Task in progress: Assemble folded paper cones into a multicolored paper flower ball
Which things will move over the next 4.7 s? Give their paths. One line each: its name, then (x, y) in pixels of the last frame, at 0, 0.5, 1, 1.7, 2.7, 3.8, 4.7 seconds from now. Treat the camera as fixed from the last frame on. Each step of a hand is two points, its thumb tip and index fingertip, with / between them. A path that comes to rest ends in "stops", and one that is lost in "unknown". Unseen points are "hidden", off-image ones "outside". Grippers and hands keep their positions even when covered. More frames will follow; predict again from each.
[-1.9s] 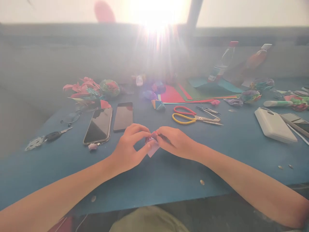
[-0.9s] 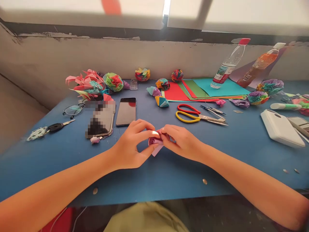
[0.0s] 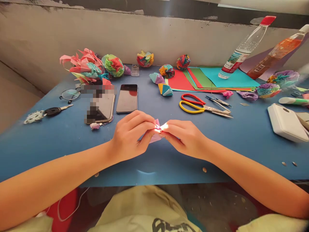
lilac and pink folded paper cone: (156, 131) (159, 136) (157, 138) (162, 140) (161, 133) (165, 129) (154, 124)
left hand: (154, 128)/(156, 133) (156, 129)/(154, 134) (156, 133)/(152, 138) (160, 134)/(159, 138) (155, 126)/(157, 131) (153, 113)/(154, 108) (159, 118)/(160, 119)
right hand: (164, 135)/(164, 140) (164, 131)/(162, 131) (166, 137)/(162, 137) (163, 133)/(168, 136) (169, 128)/(166, 131) (173, 122)/(168, 126) (159, 133)/(152, 121)

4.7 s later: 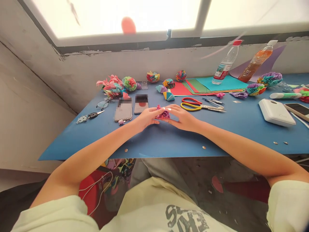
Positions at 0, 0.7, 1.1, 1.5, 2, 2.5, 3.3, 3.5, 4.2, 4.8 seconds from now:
lilac and pink folded paper cone: (162, 114) (167, 109) (169, 108) (168, 105) (168, 105) (168, 106) (166, 105) (166, 109) (166, 114) (166, 118)
left hand: (165, 108)/(167, 112) (165, 109)/(160, 110) (169, 121)/(167, 118) (166, 114)/(162, 107) (164, 114)/(161, 110) (164, 114)/(163, 109) (163, 113)/(162, 110) (166, 112)/(162, 110) (165, 114)/(167, 112) (164, 116)/(164, 116)
right hand: (166, 120)/(161, 112) (172, 109)/(169, 108) (171, 107)/(170, 108) (169, 115)/(166, 105) (169, 112)/(167, 104) (166, 115)/(165, 110) (171, 110)/(168, 101) (164, 118)/(172, 115) (169, 117)/(169, 117) (169, 114)/(169, 115)

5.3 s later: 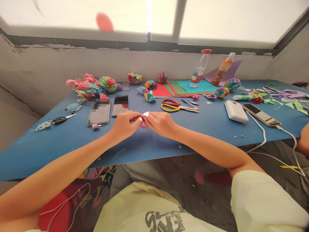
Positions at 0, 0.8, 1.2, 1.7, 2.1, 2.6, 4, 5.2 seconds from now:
lilac and pink folded paper cone: (143, 122) (142, 124) (143, 123) (144, 127) (143, 127) (142, 125) (143, 119) (150, 123)
left hand: (140, 118)/(141, 121) (139, 118)/(140, 124) (139, 118)/(141, 124) (140, 122)/(138, 129) (140, 122)/(136, 128) (141, 118)/(135, 126) (139, 113)/(140, 121) (151, 124)/(147, 124)
right hand: (146, 119)/(148, 121) (146, 120)/(147, 123) (147, 119)/(146, 122) (145, 122)/(144, 123) (144, 122)/(148, 125) (143, 122)/(147, 125) (146, 123)/(140, 110) (147, 124)/(152, 126)

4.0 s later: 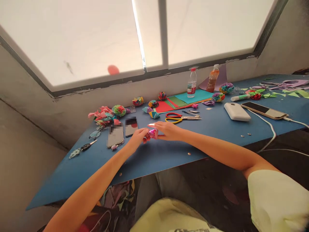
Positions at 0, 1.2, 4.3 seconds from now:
lilac and pink folded paper cone: (152, 134) (158, 136) hidden
left hand: (148, 129)/(149, 136) (159, 137)/(155, 137) (157, 141)/(151, 146)
right hand: (154, 137)/(148, 127) (156, 138)/(161, 139) (210, 89)/(210, 89)

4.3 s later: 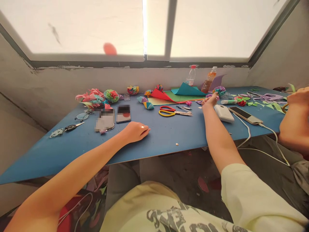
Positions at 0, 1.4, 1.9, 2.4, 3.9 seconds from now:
small bright pink paper cone: (189, 103) (189, 103) (189, 103) (188, 102) (171, 99)
right hand: (206, 88)/(206, 88) (201, 91)/(200, 93) unknown

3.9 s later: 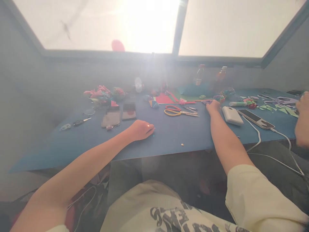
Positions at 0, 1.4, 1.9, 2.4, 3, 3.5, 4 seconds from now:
yellow multicolored paper half-ball: (138, 88) (138, 88) (138, 88) (141, 88) (142, 87) (162, 118) (160, 124)
teal, orange and purple paper flower cluster: (154, 92) (154, 92) (154, 92) (152, 92) (157, 89) (164, 103) (155, 110)
left hand: (154, 129)/(147, 133) (155, 134)/(162, 129) (153, 137)/(161, 129) (139, 90)/(140, 84) (142, 85)/(141, 83) (154, 120)/(162, 114) (151, 106)/(155, 107)
right hand: (206, 102)/(210, 100) (154, 129)/(146, 115) (157, 128)/(149, 118) (150, 94)/(151, 88) (155, 86)/(155, 86) (164, 104)/(160, 99) (161, 107)/(154, 104)

